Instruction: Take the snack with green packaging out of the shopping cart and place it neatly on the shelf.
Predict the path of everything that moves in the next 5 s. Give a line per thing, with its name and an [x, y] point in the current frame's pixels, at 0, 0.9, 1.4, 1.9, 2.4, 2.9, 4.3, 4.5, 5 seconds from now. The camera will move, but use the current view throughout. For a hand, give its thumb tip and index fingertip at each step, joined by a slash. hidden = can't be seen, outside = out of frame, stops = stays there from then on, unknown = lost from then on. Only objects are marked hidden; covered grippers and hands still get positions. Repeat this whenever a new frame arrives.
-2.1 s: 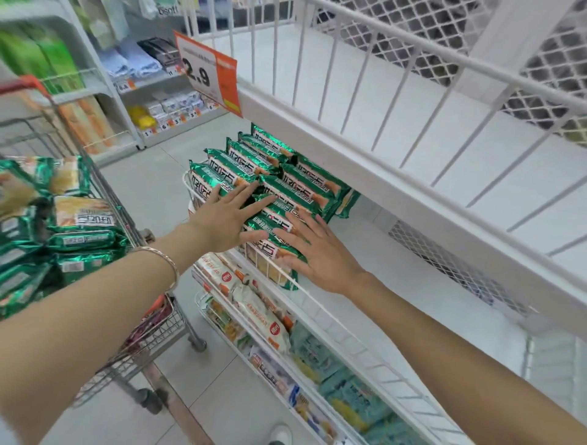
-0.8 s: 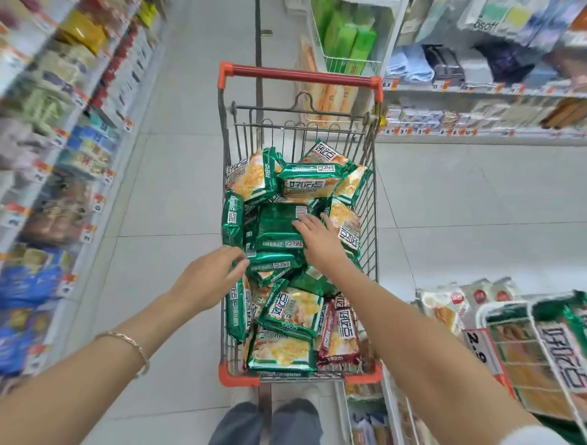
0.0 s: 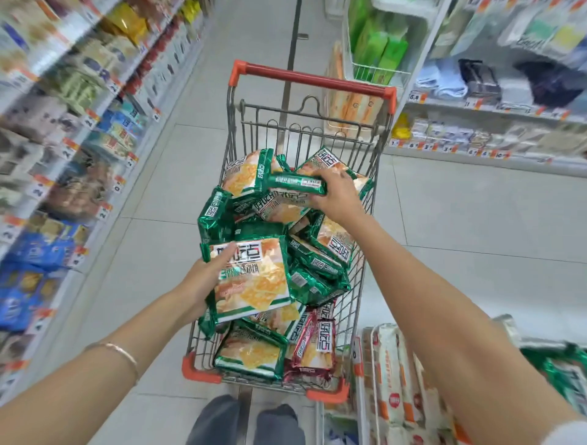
green cracker packet: [249, 277] [398, 390] outside outside outside outside stops
green cracker packet: [293, 191] [443, 337] outside outside outside outside hidden hidden hidden
green cracker packet: [268, 242] [268, 242] [268, 242] [268, 242] [268, 242] [268, 242] [268, 242] [248, 233] [255, 216]
left hand: [238, 239]/[233, 250] [444, 356]/[434, 368] unknown
right hand: [306, 197]/[311, 178] [498, 372]/[445, 370] unknown

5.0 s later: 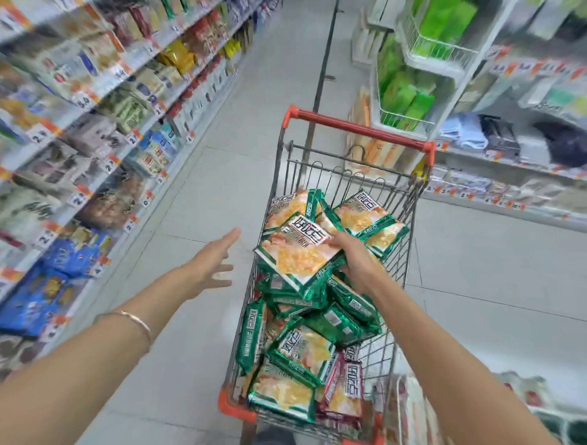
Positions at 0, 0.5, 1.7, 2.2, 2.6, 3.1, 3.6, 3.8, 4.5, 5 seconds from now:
green cracker packet: [297, 250] [229, 264] [307, 334] [387, 401] outside outside outside stops
green cracker packet: [292, 290] [292, 279] [353, 310] outside hidden outside outside outside outside outside
left hand: [240, 231]/[236, 244] [221, 249]/[226, 254] [306, 273]/[312, 290] [428, 431]/[373, 350] unknown
right hand: [327, 241]/[322, 244] [310, 312]/[306, 271] [370, 335]/[379, 341] outside unknown

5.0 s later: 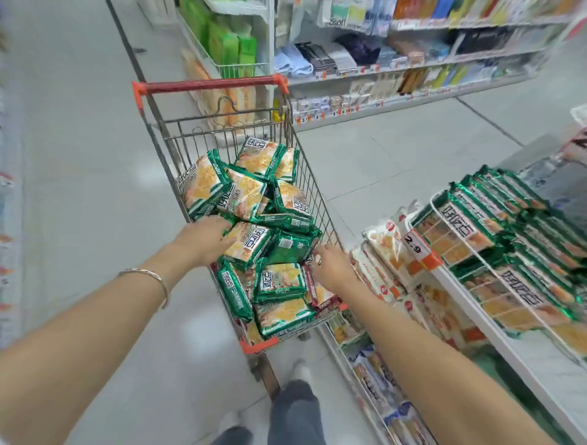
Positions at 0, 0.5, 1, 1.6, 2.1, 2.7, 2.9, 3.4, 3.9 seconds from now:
green cracker packet: [280, 281] [291, 272] [281, 227] [263, 226] [234, 232] [324, 276] [373, 254] outside outside
green cracker packet: [284, 316] [284, 316] [284, 316] [284, 316] [309, 275] [338, 249] [418, 263] outside outside
left hand: [236, 236]/[228, 226] [237, 231]/[235, 234] [256, 185]/[271, 211] [251, 222]/[245, 220] [210, 206]/[218, 217] [339, 225]/[321, 238] [419, 235]/[405, 252] outside [580, 347]/outside
right hand: [315, 265]/[316, 257] [298, 273]/[305, 275] [300, 229]/[293, 230] [277, 250]/[270, 267] [315, 274]/[326, 277] [340, 250]/[340, 256] [417, 268]/[412, 268] outside outside

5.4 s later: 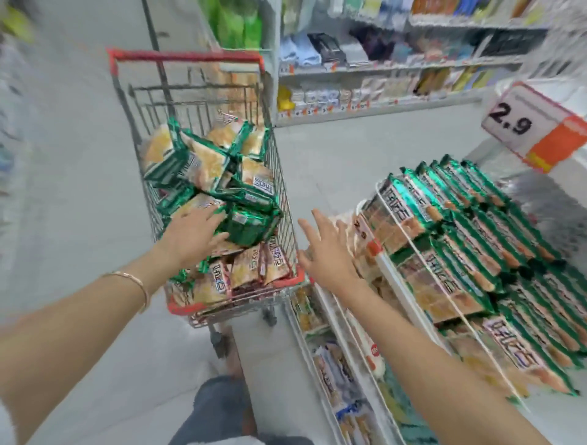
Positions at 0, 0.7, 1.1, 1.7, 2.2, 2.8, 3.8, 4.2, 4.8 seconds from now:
green cracker packet: [246, 198] [228, 196] [220, 189] [202, 195] [183, 204] [228, 218] outside outside outside
green cracker packet: [257, 177] [257, 177] [257, 177] [257, 177] [237, 181] [235, 189] outside outside outside
left hand: [227, 235]/[225, 214] [167, 209]/[163, 203] [195, 159]/[193, 181] [192, 173]/[199, 200] [147, 196]/[177, 210] [210, 159]/[220, 196] outside outside [580, 387]/outside
right hand: [302, 251]/[302, 220] [247, 207]/[242, 185] [230, 209]/[221, 201] [213, 175]/[210, 183] [252, 186]/[237, 179] [249, 174]/[241, 204] outside outside outside

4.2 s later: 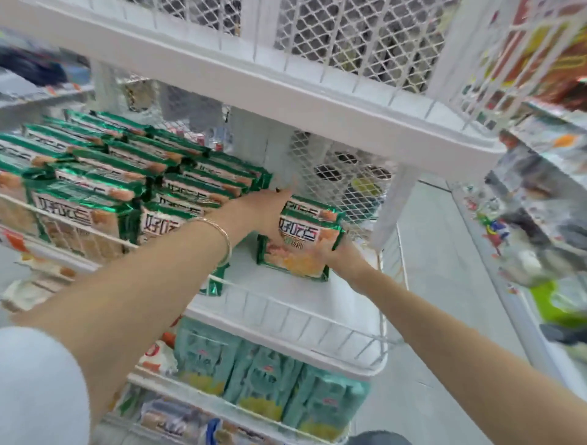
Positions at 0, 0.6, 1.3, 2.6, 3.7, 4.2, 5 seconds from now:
green cracker packet: [312, 209] [309, 191] [297, 189] stops
green cracker packet: [299, 242] [289, 218] [289, 209] stops
left hand: [292, 258]/[294, 209] [266, 232]/[290, 169] [243, 192]/[240, 158] outside unknown
right hand: [304, 251]/[314, 231] [297, 218]/[339, 179] [287, 208]/[277, 180] outside outside outside outside

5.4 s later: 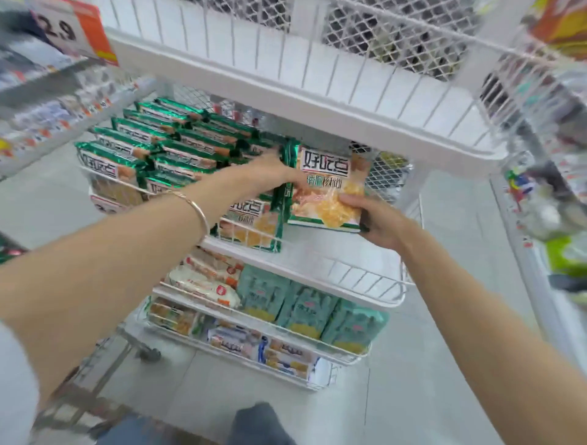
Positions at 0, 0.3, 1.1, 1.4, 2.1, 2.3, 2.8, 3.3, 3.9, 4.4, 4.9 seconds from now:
green cracker packet: [290, 184] [345, 195] [323, 188] [322, 186] hidden hidden hidden hidden hidden hidden hidden
green cracker packet: [326, 188] [337, 224] [308, 217] stops
left hand: [316, 191]/[295, 171] [331, 229]/[320, 178] [306, 226]/[311, 170] [309, 218]/[311, 169] outside outside outside outside outside outside outside
right hand: [336, 204]/[330, 200] [329, 239]/[335, 226] [312, 250]/[309, 196] [307, 239]/[312, 193] [19, 261]/[22, 244] outside outside outside outside outside outside/[42, 212]

